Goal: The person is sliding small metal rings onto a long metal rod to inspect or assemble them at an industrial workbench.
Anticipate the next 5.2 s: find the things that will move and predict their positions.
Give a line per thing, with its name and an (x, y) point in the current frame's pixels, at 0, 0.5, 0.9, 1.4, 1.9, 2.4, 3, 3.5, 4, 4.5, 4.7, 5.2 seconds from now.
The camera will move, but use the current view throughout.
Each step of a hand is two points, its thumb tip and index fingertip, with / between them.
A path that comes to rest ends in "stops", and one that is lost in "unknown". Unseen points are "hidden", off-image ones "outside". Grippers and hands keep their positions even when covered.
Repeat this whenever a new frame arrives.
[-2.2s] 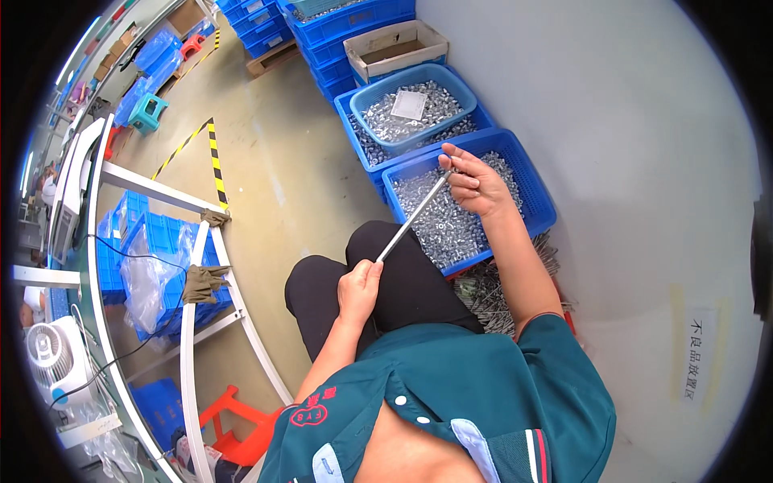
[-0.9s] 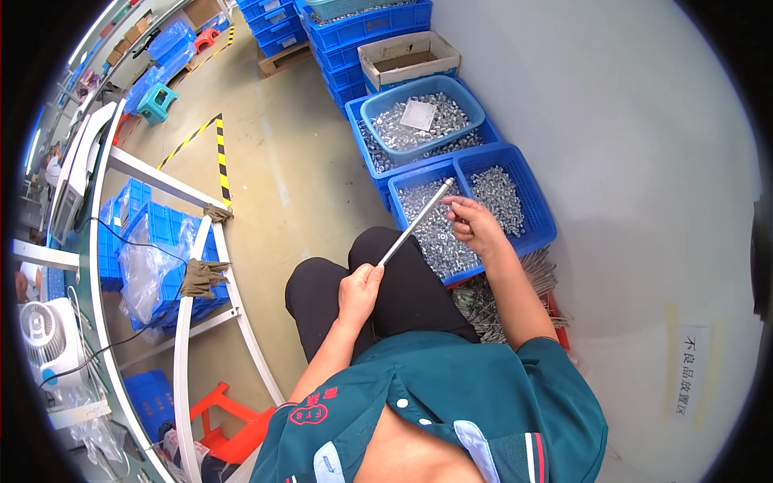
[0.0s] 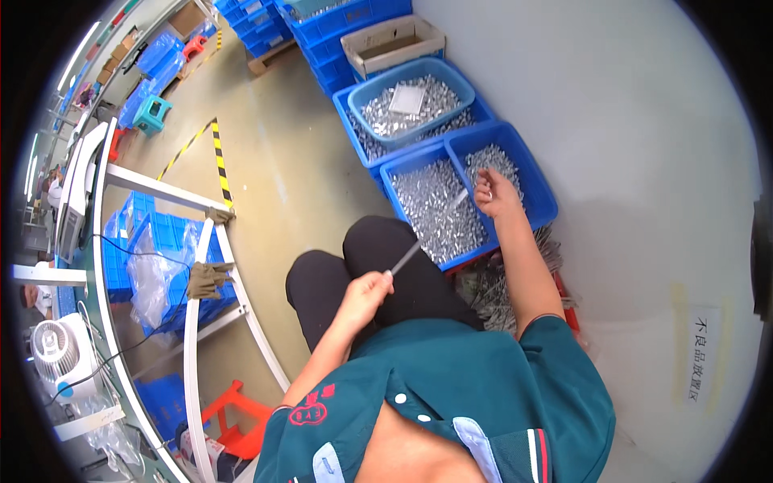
long metal rod: (424, 238) (389, 208) (389, 208) (391, 207) (393, 211) (401, 219) (403, 220) (399, 215) (403, 211) stops
handful of small metal rings: hidden hidden hidden hidden (436, 205) (444, 191) (448, 181) (450, 181) (458, 174) (451, 174) (440, 191) (455, 185)
left hand: (389, 275)/(389, 294) (366, 261)/(369, 277) (366, 260)/(370, 277) (367, 262)/(369, 279) (368, 262)/(369, 278) (372, 266)/(370, 283) (370, 267)/(365, 282) (367, 263)/(362, 279) (367, 255)/(361, 268) stops
right hand: (489, 165)/(481, 171) (428, 205)/(431, 201) (406, 206)/(405, 197) (420, 225)/(423, 223) (435, 187)/(430, 195) (438, 172)/(435, 180) (440, 166)/(437, 173) (437, 169)/(438, 177) (446, 159)/(447, 166) (438, 160)/(431, 164) (425, 176)/(417, 179) (444, 163)/(435, 168)

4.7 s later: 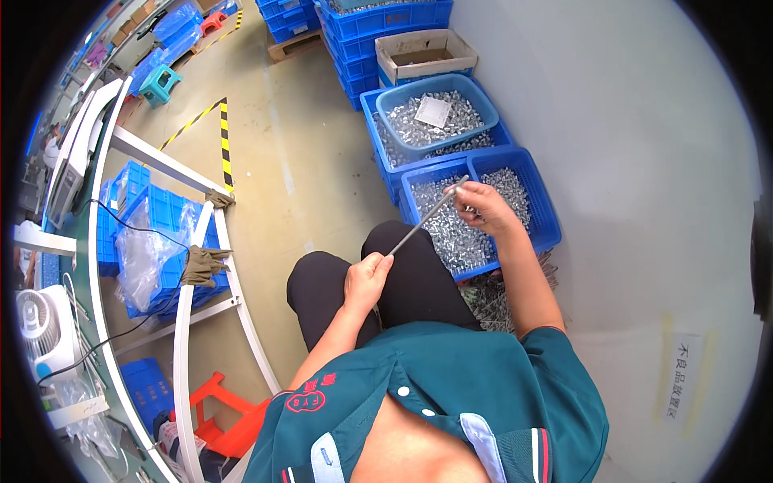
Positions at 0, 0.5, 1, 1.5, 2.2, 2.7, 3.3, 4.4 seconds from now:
handful of small metal rings: (470, 208) (481, 204) (489, 197) (484, 200) (486, 202) (466, 220) (485, 202) (484, 198)
right hand: (458, 192)/(448, 193) (474, 182)/(464, 185) (473, 182)/(470, 182) (479, 185)/(465, 183) (479, 179)/(466, 185) (455, 202)/(446, 204) (483, 177)/(475, 179) (477, 171)/(468, 177)

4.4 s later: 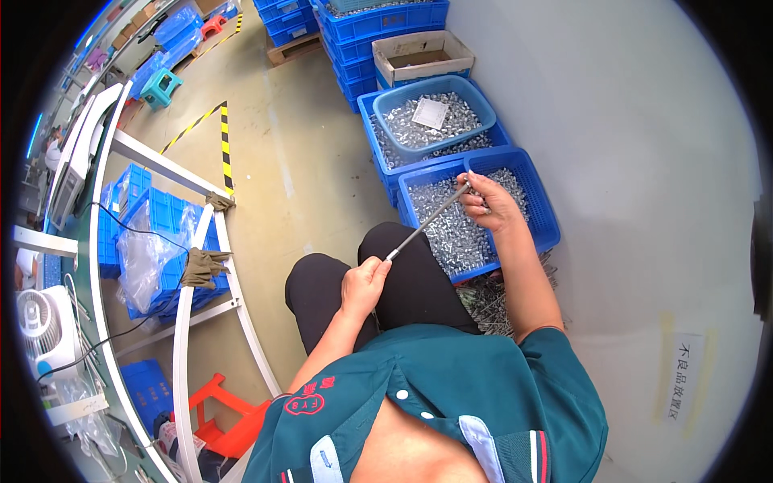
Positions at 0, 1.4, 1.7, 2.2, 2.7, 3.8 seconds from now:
handful of small metal rings: (479, 199) (480, 203) (465, 223) (474, 212) (478, 209) (485, 208)
right hand: (472, 172)/(464, 179) (462, 199)/(458, 199) (452, 207)/(442, 209) (471, 188)/(464, 198) (473, 182)/(465, 191) (477, 180)/(472, 187)

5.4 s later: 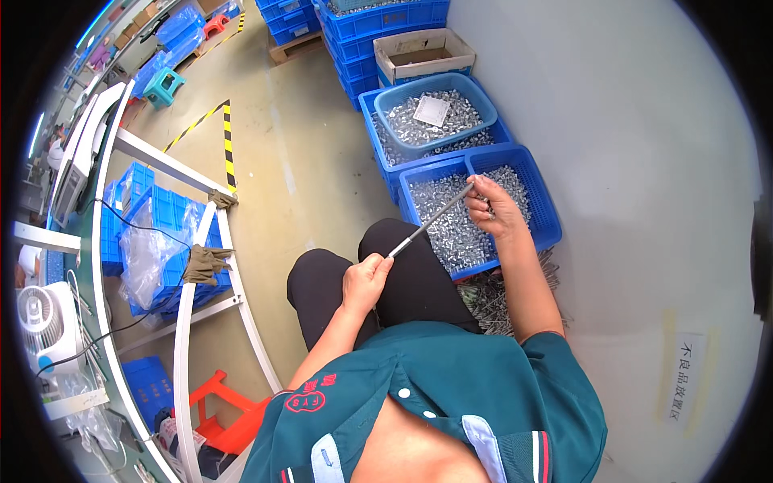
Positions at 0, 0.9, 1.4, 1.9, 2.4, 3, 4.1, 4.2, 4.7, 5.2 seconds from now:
long metal rod: (430, 221) (427, 219) (429, 223) (431, 222) (430, 223) (428, 222) (425, 199) (421, 199) (425, 215) (431, 223)
handful of small metal rings: (486, 203) (468, 211) (484, 193) (490, 200) (487, 204) hidden (441, 229) (460, 221) (468, 214) (485, 199)
right hand: (478, 179)/(472, 181) (451, 192)/(453, 195) (479, 167)/(469, 171) (484, 176)/(476, 174) (478, 178)/(469, 183) (471, 173)/(468, 182) (432, 213)/(426, 218) (450, 202)/(443, 207) (463, 198)/(453, 197) (479, 177)/(471, 176)

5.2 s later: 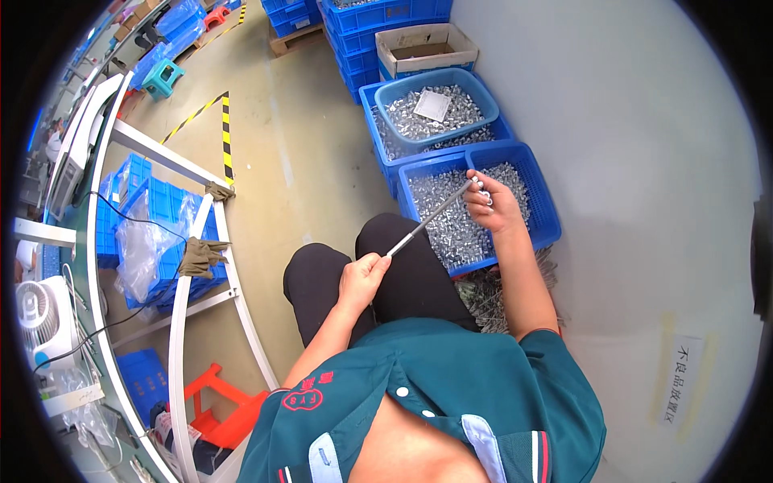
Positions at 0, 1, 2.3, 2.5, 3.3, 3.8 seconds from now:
right hand: (478, 173)/(470, 173) (477, 180)/(468, 183) (473, 173)/(470, 177) (468, 172)/(473, 178) (471, 188)/(464, 186) (476, 172)/(468, 178)

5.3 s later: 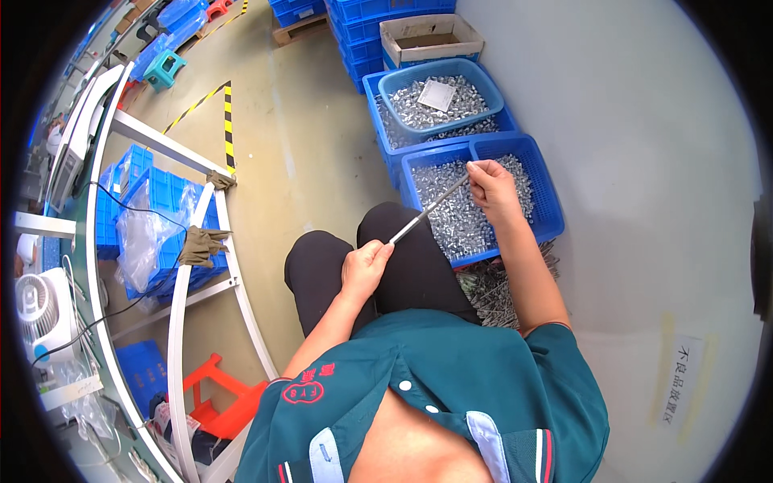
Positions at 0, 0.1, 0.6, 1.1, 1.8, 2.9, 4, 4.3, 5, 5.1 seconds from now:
handful of small metal rings: hidden hidden (464, 213) (475, 209) (484, 187) (481, 191) (475, 187) stops
right hand: (470, 164)/(468, 168) (455, 172)/(456, 176) (459, 195)/(454, 201) (469, 186)/(461, 189) (478, 162)/(470, 165) (481, 167)/(471, 172) (482, 154)/(471, 160) (481, 156)/(469, 159) stops

